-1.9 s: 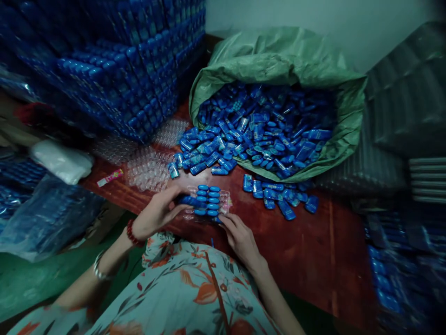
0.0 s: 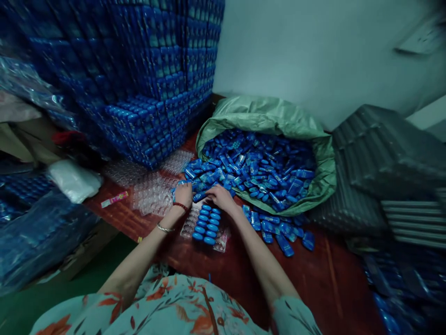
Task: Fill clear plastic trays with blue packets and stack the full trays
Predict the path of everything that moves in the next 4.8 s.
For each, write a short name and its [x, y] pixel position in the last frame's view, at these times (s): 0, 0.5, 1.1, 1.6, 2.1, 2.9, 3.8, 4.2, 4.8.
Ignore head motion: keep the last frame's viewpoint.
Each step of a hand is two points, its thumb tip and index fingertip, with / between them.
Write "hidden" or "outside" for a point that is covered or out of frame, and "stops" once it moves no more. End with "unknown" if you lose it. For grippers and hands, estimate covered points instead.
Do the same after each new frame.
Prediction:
blue packet: hidden [181, 213] [193, 205] [196, 205] [195, 204] hidden [197, 205] stops
blue packet: [200, 196] [197, 186] [233, 219] [231, 215] [228, 214] hidden [227, 217] stops
blue packet: hidden hidden hidden hidden hidden hidden hidden [187, 190] [192, 212]
blue packet: hidden hidden hidden hidden hidden hidden [225, 203] [244, 212] [225, 223]
left hand: [194, 191]/[191, 188] [179, 213]/[182, 207] [189, 209]/[192, 201] [188, 208]/[194, 203] [189, 207]/[194, 202] [198, 209]/[199, 213] [198, 189]/[193, 181] [187, 192]/[191, 186] [188, 213]/[193, 209]
right hand: [211, 196]/[205, 195] [205, 192]/[200, 182] [233, 222]/[233, 219] [232, 219]/[230, 214] [229, 219]/[227, 214] [227, 216]/[222, 214] [227, 206]/[227, 200] [245, 216]/[244, 210] [228, 229]/[223, 225]

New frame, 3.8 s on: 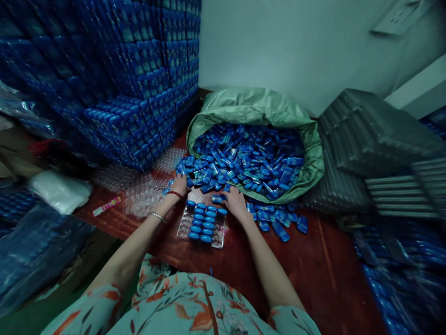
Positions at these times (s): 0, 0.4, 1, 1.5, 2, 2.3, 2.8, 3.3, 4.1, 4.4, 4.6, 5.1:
blue packet: hidden [182, 189] [189, 209] [191, 210] stops
blue packet: [219, 198] [238, 205] [221, 219] stops
blue packet: hidden hidden hidden hidden hidden [195, 188] [177, 218] [183, 213] [186, 212] [190, 219] stops
blue packet: hidden [229, 194] [229, 194] [229, 194] [228, 192] [233, 195] [225, 226] stops
left hand: [192, 187]/[187, 180] [181, 191]/[184, 184] [184, 212]/[189, 208] [187, 213]/[196, 210] [199, 186]/[196, 185] [196, 188]/[197, 184] [174, 222]/[174, 218] [182, 218]/[180, 214] [186, 218]/[187, 213] [188, 226]/[186, 218] [188, 227]/[186, 218] [188, 230]/[193, 226]
right hand: [223, 201]/[222, 195] [240, 208]/[240, 203] [225, 223]/[220, 220] [221, 221]/[216, 216] [226, 195]/[232, 192] [234, 198]/[233, 194] [228, 231]/[223, 223] [221, 228]/[217, 225] [192, 212]/[190, 212] [195, 217]/[193, 218] [193, 218]/[191, 220] [190, 220]/[189, 221]

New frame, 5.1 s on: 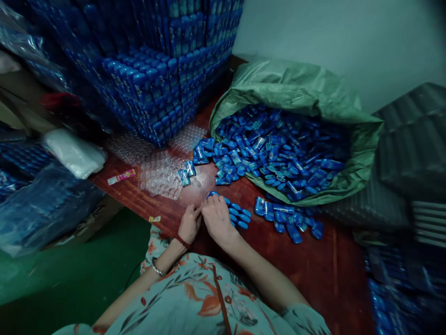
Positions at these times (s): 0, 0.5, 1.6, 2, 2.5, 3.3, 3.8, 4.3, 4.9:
blue packet: [204, 204] [202, 204] [215, 202] stops
blue packet: hidden hidden hidden hidden [220, 183] [211, 211] [215, 209] [219, 208] [219, 208]
blue packet: hidden hidden hidden [247, 197] [244, 197] [247, 226] [247, 224] stops
blue packet: hidden hidden hidden hidden [231, 179] [231, 179] [231, 179] [231, 182] [185, 203]
blue packet: hidden hidden hidden hidden [247, 181] [247, 181] [247, 181] [243, 180] [255, 232]
left hand: [200, 214]/[205, 211] [200, 211]/[202, 201] [212, 181]/[215, 176] [223, 188]/[230, 182] [212, 184]/[219, 178] [199, 211]/[203, 208] [202, 215]/[211, 211] [230, 181]/[232, 178] [185, 207]/[185, 200]
right hand: [207, 207]/[204, 206] [204, 195]/[210, 180] [237, 187]/[228, 181] [249, 192]/[247, 182] [247, 199]/[239, 191] [249, 232]/[241, 223] [240, 228]/[235, 223] [245, 184]/[243, 177] [258, 239]/[255, 231]

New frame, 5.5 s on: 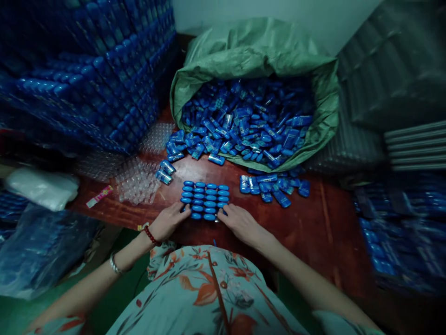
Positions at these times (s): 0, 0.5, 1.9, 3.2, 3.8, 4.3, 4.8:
clear plastic tray: [204, 203] [204, 203] [204, 203] [209, 198] [210, 190] stops
blue packet: hidden hidden [227, 237] [188, 207] hidden hidden hidden
blue packet: [245, 184] [245, 184] [260, 228] [223, 216] hidden hidden hidden
left hand: [182, 212]/[192, 208] [184, 209]/[190, 197] [221, 236]/[230, 233] [183, 212]/[192, 206] [186, 198]/[195, 191] [200, 172]/[196, 159] [176, 163]/[188, 163]
right hand: [227, 217]/[220, 216] [237, 202]/[233, 191] [262, 229]/[260, 223] [223, 218]/[221, 206] [224, 207]/[220, 197] [225, 175]/[232, 161] [238, 179]/[237, 166]

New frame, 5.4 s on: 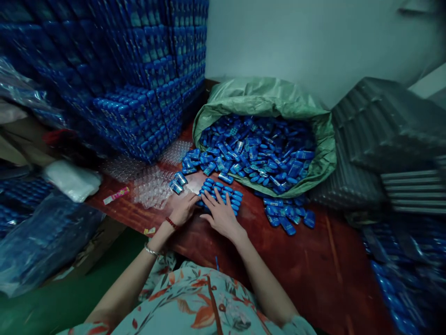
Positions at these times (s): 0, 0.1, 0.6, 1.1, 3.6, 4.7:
clear plastic tray: [220, 201] [220, 201] [220, 201] [220, 201] [99, 82] [109, 77]
blue packet: [199, 203] [199, 202] [194, 199] [180, 218] hidden hidden
left hand: [198, 203]/[204, 199] [197, 203]/[204, 200] [190, 202]/[193, 199] [176, 221]/[185, 209] [115, 86]/[64, 75] [209, 189]/[210, 177]
right hand: [203, 213]/[200, 194] [202, 214]/[201, 194] [202, 219]/[198, 197] [206, 218]/[200, 198] [128, 32]/[126, 44] [211, 167]/[212, 160]

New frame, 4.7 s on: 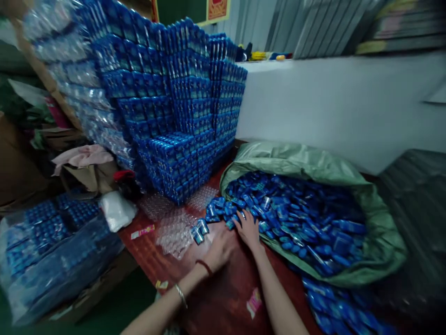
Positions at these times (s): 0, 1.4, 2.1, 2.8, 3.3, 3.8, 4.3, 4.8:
clear plastic tray: [176, 233] [173, 231] [174, 231] [205, 277] [226, 298] [236, 314] [234, 310] [232, 310]
bunch of blue packets: [237, 218] [241, 253] [241, 263] [261, 276] [271, 267] stops
blue packet: hidden hidden hidden hidden [262, 276] [260, 295] [255, 289] [244, 286]
left hand: [233, 247]/[235, 232] [177, 235]/[167, 223] [157, 234]/[154, 227] [194, 286]/[196, 269] [228, 305]/[230, 279] [224, 321]/[228, 305] [221, 316]/[224, 299] [225, 286]/[227, 279]
right hand: [236, 220]/[237, 212] [246, 249]/[249, 237] [219, 247]/[219, 235] [234, 294]/[233, 272] [262, 284]/[259, 266] [271, 315]/[257, 293] [263, 299]/[256, 283] [252, 296]/[241, 283]

